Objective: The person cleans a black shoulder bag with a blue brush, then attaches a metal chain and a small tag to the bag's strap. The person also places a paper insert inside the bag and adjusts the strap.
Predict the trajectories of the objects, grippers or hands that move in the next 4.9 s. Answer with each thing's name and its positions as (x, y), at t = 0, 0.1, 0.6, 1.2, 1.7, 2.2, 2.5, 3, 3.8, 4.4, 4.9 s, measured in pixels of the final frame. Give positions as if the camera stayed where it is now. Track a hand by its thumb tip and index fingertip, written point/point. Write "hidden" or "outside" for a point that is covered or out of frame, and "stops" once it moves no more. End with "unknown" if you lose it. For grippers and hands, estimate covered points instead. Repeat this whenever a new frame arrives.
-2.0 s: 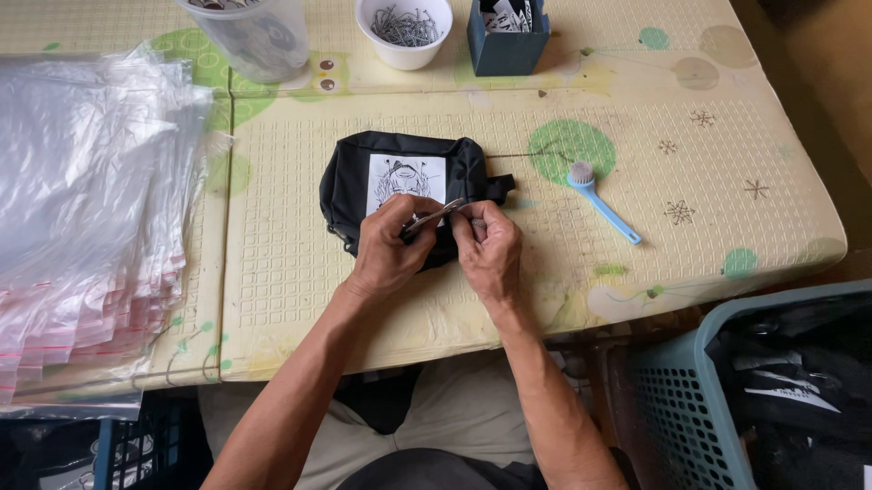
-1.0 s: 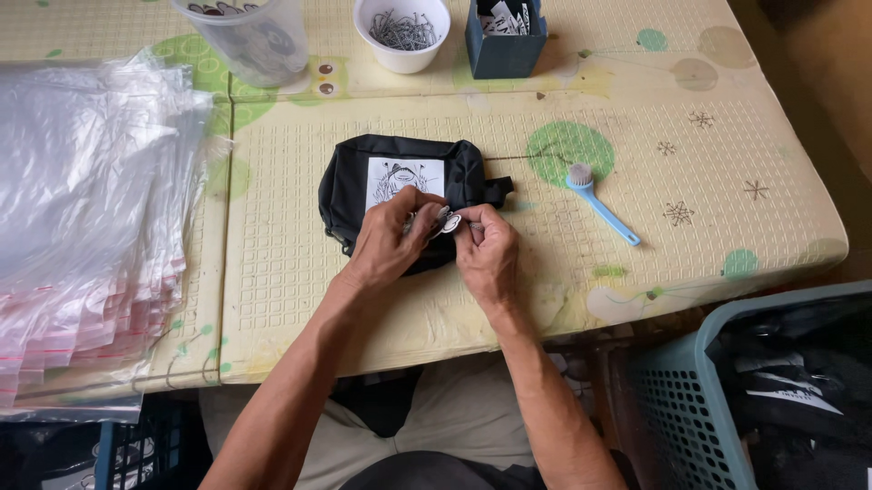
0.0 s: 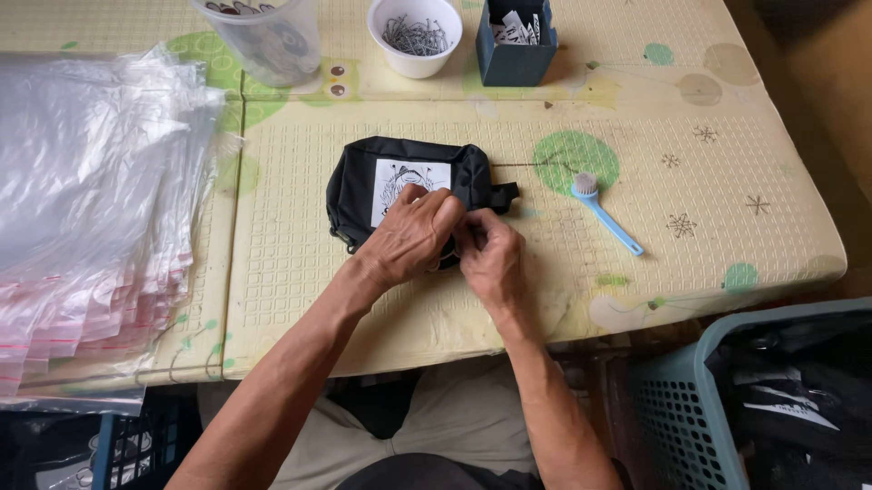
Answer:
left hand: (449, 223)/(448, 224) (449, 223)/(452, 215) (456, 253)/(460, 222) (457, 240)/(457, 231) (461, 228)/(457, 225) (461, 226)/(460, 220) (460, 227)/(459, 220) (460, 224)/(456, 221) (459, 228)/(459, 223) stops
right hand: (457, 225)/(455, 228) (462, 225)/(457, 228) (465, 220)/(463, 229) (486, 222)/(482, 230) (494, 219)/(484, 224) (485, 239)/(490, 227) (488, 233)/(484, 232) (490, 231)/(488, 233) (498, 242)/(503, 231) (480, 222)/(493, 208) (486, 218)/(484, 209)

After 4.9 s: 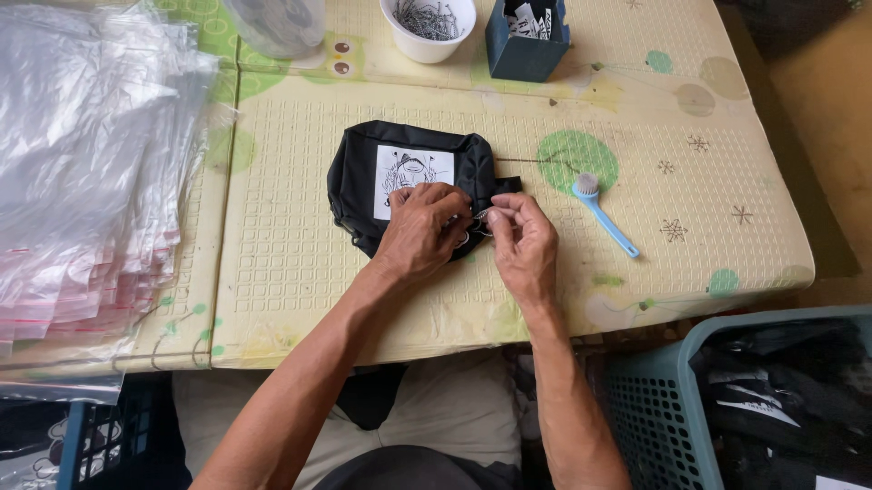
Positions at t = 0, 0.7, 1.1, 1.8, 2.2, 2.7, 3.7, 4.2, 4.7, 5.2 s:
right hand: (495, 214)/(493, 203) (479, 220)/(494, 205) (477, 220)/(489, 200) (479, 218)/(484, 216) (480, 222)/(481, 220) (481, 219)/(480, 221) (524, 212)/(524, 219) (484, 237)/(505, 221) (498, 235)/(496, 241) (495, 229)/(489, 237)

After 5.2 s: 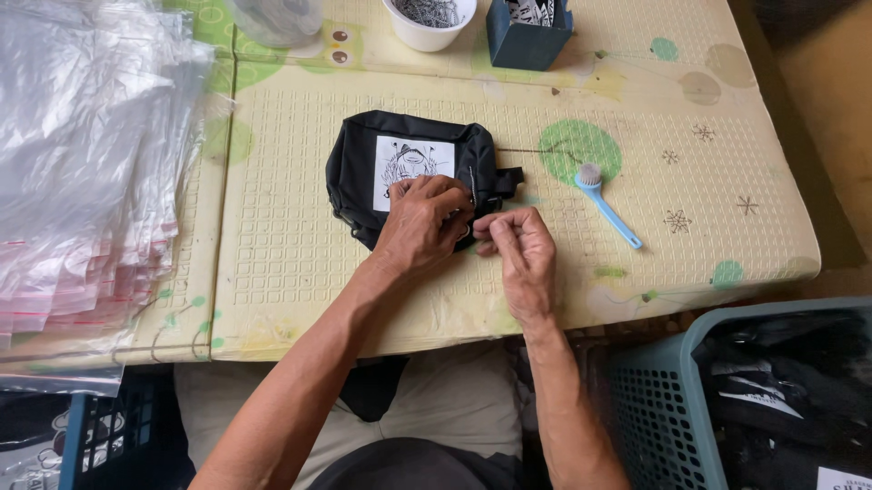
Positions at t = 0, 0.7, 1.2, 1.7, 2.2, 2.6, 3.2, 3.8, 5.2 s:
thin metal chain: (473, 201) (479, 210) (485, 203) (486, 217) (478, 213) (477, 218) (484, 224) (476, 208) (480, 226)
left hand: (466, 219)/(466, 216) (466, 217)/(464, 215) (469, 221)/(463, 217) (469, 220)/(468, 217) (467, 207)/(465, 205) (468, 207)/(466, 205) (471, 219)/(474, 213) (469, 219)/(467, 215) (448, 201)/(440, 199)
right hand: (496, 220)/(490, 229) (504, 230)/(497, 247) (500, 232)/(501, 219) (496, 244)/(500, 221) (485, 251)/(481, 240) (485, 259)/(480, 249) (490, 235)/(489, 234) (482, 212)/(482, 215) (501, 235)/(498, 241)

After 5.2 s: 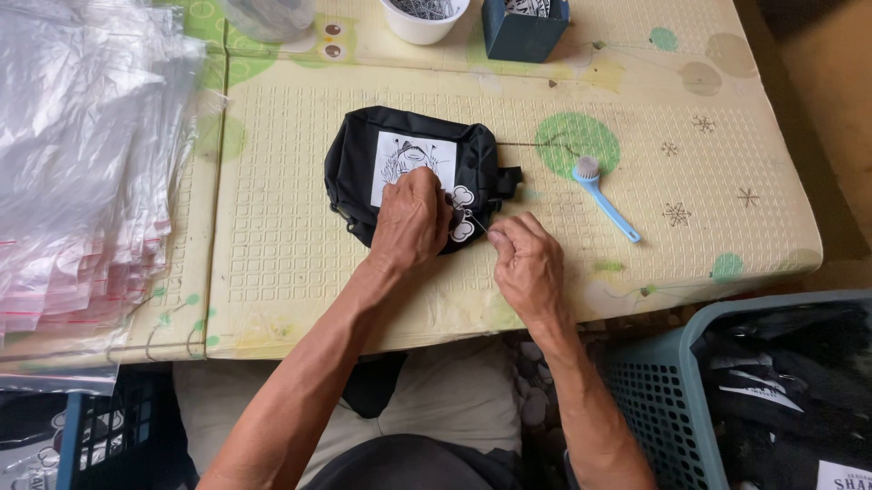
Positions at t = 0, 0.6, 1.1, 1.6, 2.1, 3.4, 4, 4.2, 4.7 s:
small white NAWRI label: hidden hidden hidden hidden hidden outside outside (103, 55) (222, 147)
left hand: (441, 196)/(433, 194) (415, 157)/(415, 151) (386, 166)/(365, 173) (374, 155)/(358, 170) (375, 162)/(354, 166) (353, 175)/(356, 158) (362, 141)/(348, 127) (378, 154)/(366, 132) (382, 171)/(372, 160)
right hand: (495, 230)/(493, 236) (475, 228)/(504, 183) (448, 197)/(475, 190) (425, 189)/(447, 157) (464, 138)/(475, 127) outside (491, 22)/(503, 16) (407, 114)/(424, 94) (384, 131)/(398, 123)

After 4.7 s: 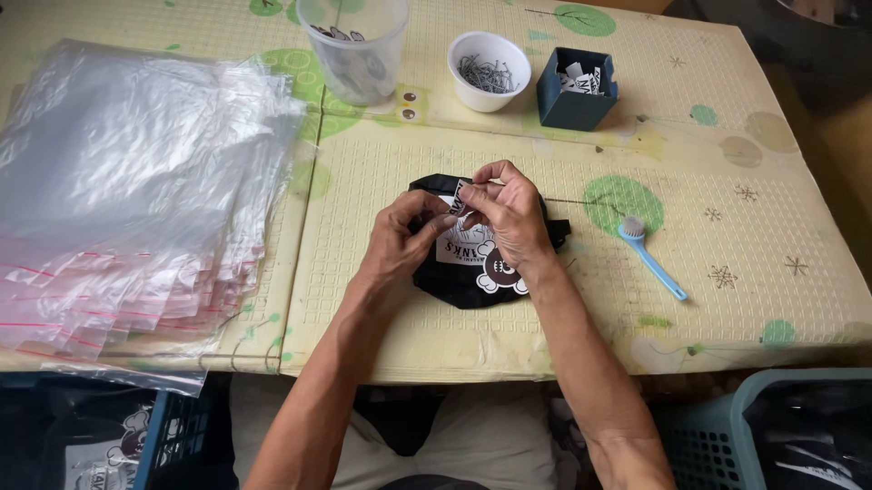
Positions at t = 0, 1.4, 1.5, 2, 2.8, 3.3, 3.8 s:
black shoulder bag with white patch: (474, 241) (476, 242) (472, 242) (456, 238) (457, 237) (488, 255) (490, 255)
small white NAWRI label: (461, 199) (489, 203) (481, 217) (451, 230) (424, 267) stops
clear plastic zip bag: (143, 161) (143, 161) (143, 161) (143, 161) (143, 161) (85, 190) (80, 178)
left hand: (455, 218)/(447, 209) (417, 219)/(420, 197) (411, 220)/(417, 200) (394, 213)/(403, 197) (301, 155)/(291, 147) (87, 194)/(93, 185) (75, 132)/(66, 142)
right hand: (462, 185)/(473, 178) (498, 211)/(489, 210) (493, 215)/(483, 216) (486, 211)/(480, 205) (509, 218)/(502, 218) (545, 228)/(536, 228) (552, 229)/(539, 234)

